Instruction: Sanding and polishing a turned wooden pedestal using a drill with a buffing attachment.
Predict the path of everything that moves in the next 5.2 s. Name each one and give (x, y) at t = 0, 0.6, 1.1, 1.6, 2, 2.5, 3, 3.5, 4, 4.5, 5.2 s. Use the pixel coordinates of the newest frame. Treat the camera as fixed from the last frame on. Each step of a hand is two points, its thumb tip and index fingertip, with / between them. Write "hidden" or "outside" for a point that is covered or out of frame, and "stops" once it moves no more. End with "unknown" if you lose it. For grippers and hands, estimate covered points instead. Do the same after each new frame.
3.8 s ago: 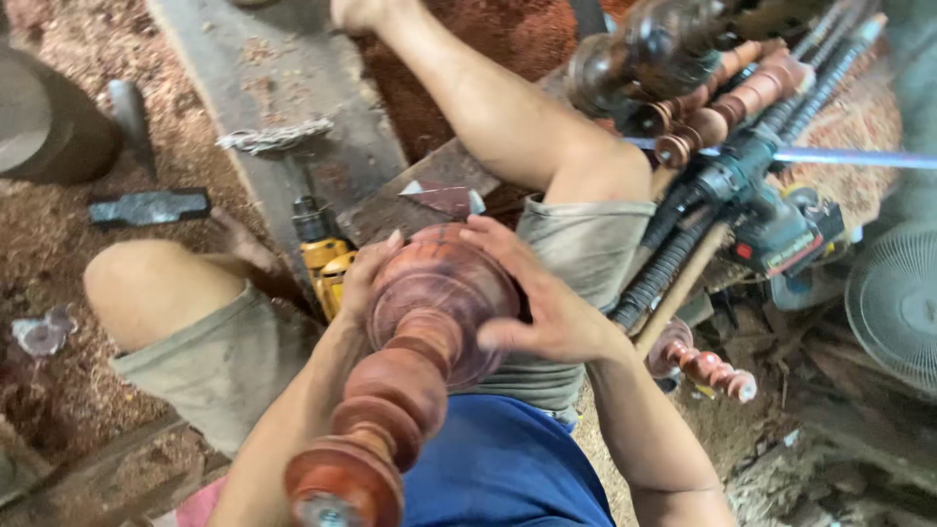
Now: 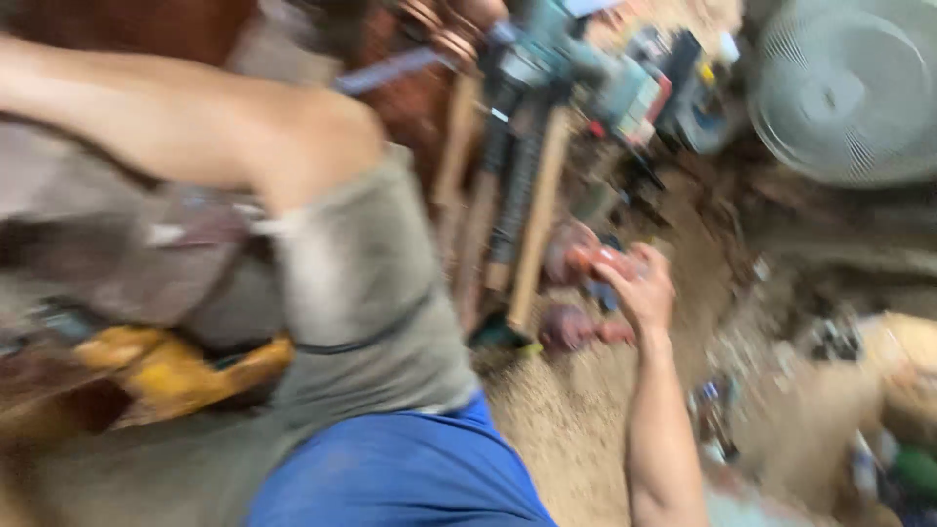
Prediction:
glossy turned wooden pedestal with ringed bowl: (589, 258) (416, 298) hidden outside outside outside outside outside outside outside outside
yellow drill with buffing wheel: (168, 369) (233, 317) (208, 348) (208, 348) (208, 348) (208, 348) (172, 395) (196, 349) (179, 360) (179, 376) (186, 379)
round wooden disc with holes: hidden outside outside outside outside (100, 200) stops
left hand: (106, 264)/(59, 267) (135, 273)/(77, 280) outside/(103, 324) outside outside outside outside outside outside outside outside

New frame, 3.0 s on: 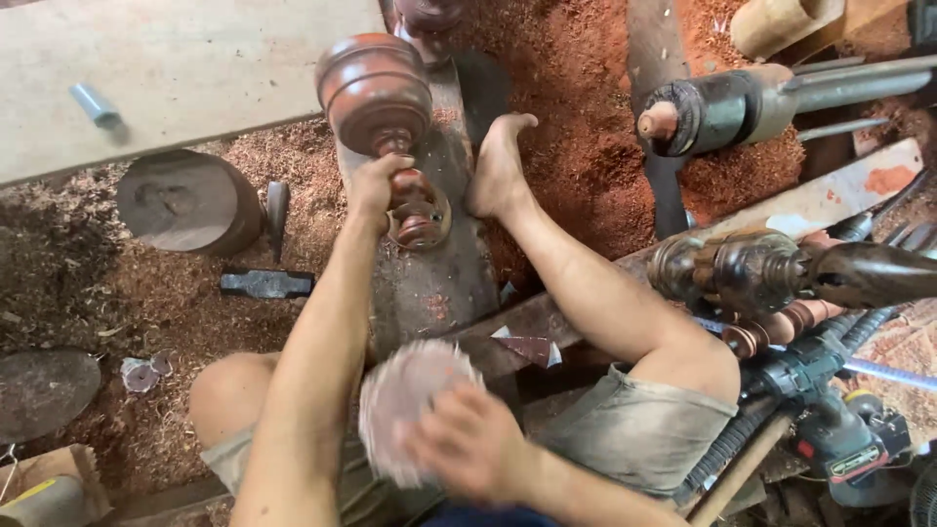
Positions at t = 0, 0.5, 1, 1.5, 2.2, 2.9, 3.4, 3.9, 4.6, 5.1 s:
glossy turned wooden pedestal with ringed bowl: (387, 129) (398, 127) (408, 138) (394, 138) (399, 128) (391, 128) (404, 130) stops
yellow drill with buffing wheel: (417, 425) (436, 396) (428, 399) (425, 412) (430, 419) (426, 499) (422, 516) (424, 485) (417, 457) (433, 390)
left hand: (405, 159)/(401, 158) (418, 173)/(403, 170) (425, 170)/(425, 174) (408, 176)/(411, 172) (434, 189)/(380, 160) (427, 226)/(408, 234) (425, 241)/(394, 238) (395, 280)/(388, 283) (338, 198)/(419, 206) (453, 390)/(451, 366)
right hand: (429, 457)/(403, 425) (474, 330)/(455, 314) (450, 358)/(427, 340) (442, 385)/(417, 367) (447, 386)/(423, 373) outside outside outside (432, 490)/(414, 490) (451, 459)/(432, 456)

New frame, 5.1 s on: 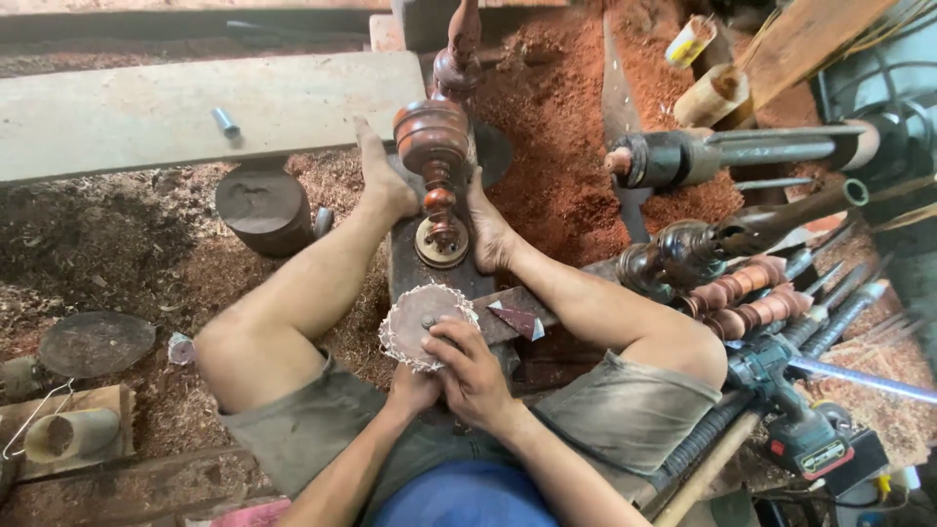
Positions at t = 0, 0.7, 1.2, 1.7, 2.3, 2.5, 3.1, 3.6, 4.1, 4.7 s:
yellow drill with buffing wheel: (429, 351) (417, 346) (414, 206) (457, 202) (424, 198) (456, 204) (421, 211) (400, 221) (452, 226) (401, 221)
left hand: (446, 365)/(445, 344) (438, 329)/(424, 320) (418, 163)/(386, 138) (467, 174)/(458, 173) (430, 161)/(423, 150) (469, 173)/(461, 173) (424, 177)/(420, 173) (402, 184)/(397, 170) (461, 196)/(451, 192) (402, 185)/(399, 183)
right hand: (441, 362)/(427, 342) (452, 364)/(478, 308) (434, 260)/(448, 198) (445, 242)/(480, 194) (436, 237)/(450, 186) (446, 241)/(477, 191) (434, 255)/(445, 203) (417, 256)/(435, 212) (444, 269)/(472, 214) (426, 259)/(429, 205)

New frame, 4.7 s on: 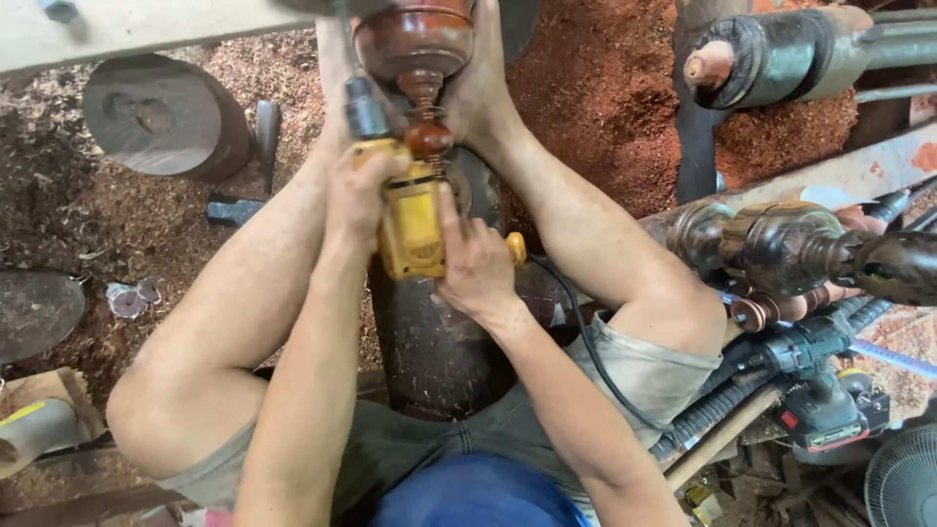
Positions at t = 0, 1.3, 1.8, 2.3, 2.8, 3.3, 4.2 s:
yellow drill with buffing wheel: (406, 209) (429, 186) (470, 205) (402, 228) (446, 228) (446, 229) (452, 241)
left hand: (405, 158)/(400, 145) (440, 134)/(433, 119) (485, 155)/(468, 143) (407, 174)/(396, 168) (468, 188)/(446, 174) (467, 186)/(446, 171) (475, 197)/(451, 182)
right hand: (441, 250)/(447, 190) (441, 228)/(479, 175) (453, 258)/(504, 201) (431, 269)/(447, 205) (443, 267)/(490, 221) (445, 264)/(477, 216) (435, 293)/(487, 235)

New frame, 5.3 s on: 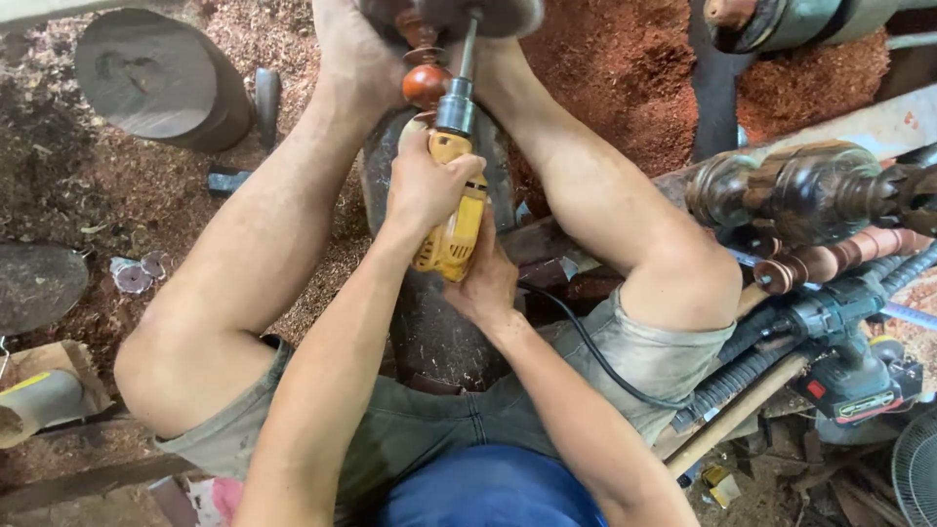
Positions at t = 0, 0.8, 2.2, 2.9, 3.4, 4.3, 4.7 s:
yellow drill with buffing wheel: (451, 209) (436, 218) (461, 224) (421, 241) (456, 254) (469, 261) (438, 273)
left hand: (474, 158)/(444, 141) (457, 168)/(441, 156) (464, 160)/(461, 163) (420, 184)/(419, 182) (470, 205)/(462, 198) (480, 211)/(471, 201) (432, 223)/(427, 219)
right hand: (446, 273)/(492, 204) (435, 278)/(479, 209) (500, 297)/(502, 197) (468, 301)/(467, 216) (474, 321)/(500, 241) (493, 331)/(510, 245) (488, 321)/(480, 245)

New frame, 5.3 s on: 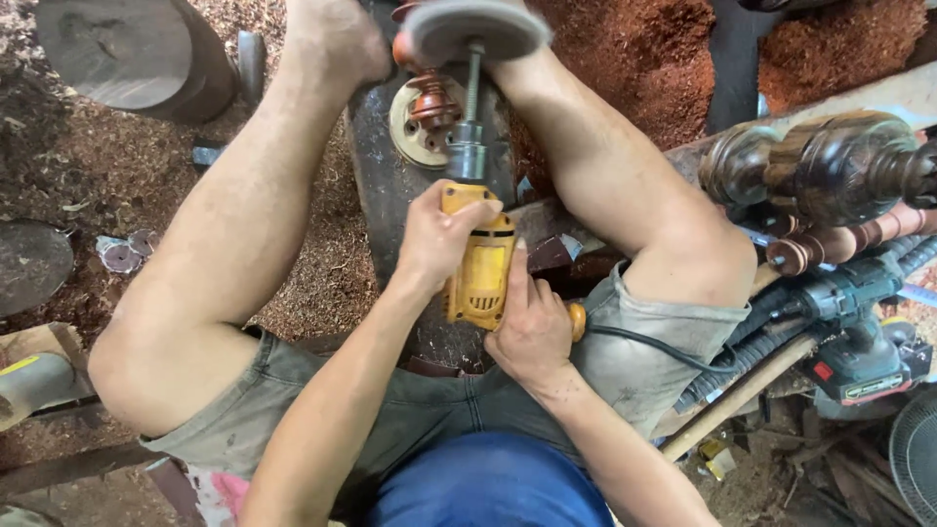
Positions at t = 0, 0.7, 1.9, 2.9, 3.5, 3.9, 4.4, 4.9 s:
yellow drill with buffing wheel: (477, 256) (434, 264) (457, 286) (385, 343) (383, 338) (401, 327) (448, 282) (441, 277)
round wooden disc with holes: (426, 124) (426, 124) (426, 124) (383, 149) (420, 131) stops
left hand: (490, 206)/(477, 195) (427, 213)/(423, 208) (460, 235)/(453, 224) (378, 308)/(365, 286) (372, 307)/(360, 282) (390, 276)/(381, 261) (448, 222)/(443, 215) (433, 220)/(434, 215)
right hand: (499, 321)/(524, 241) (483, 316)/(473, 238) (505, 337)/(514, 259) (379, 171)/(448, 89) (412, 164)/(457, 77) (435, 325)/(461, 225) (497, 345)/(490, 262) (498, 329)/(475, 255)

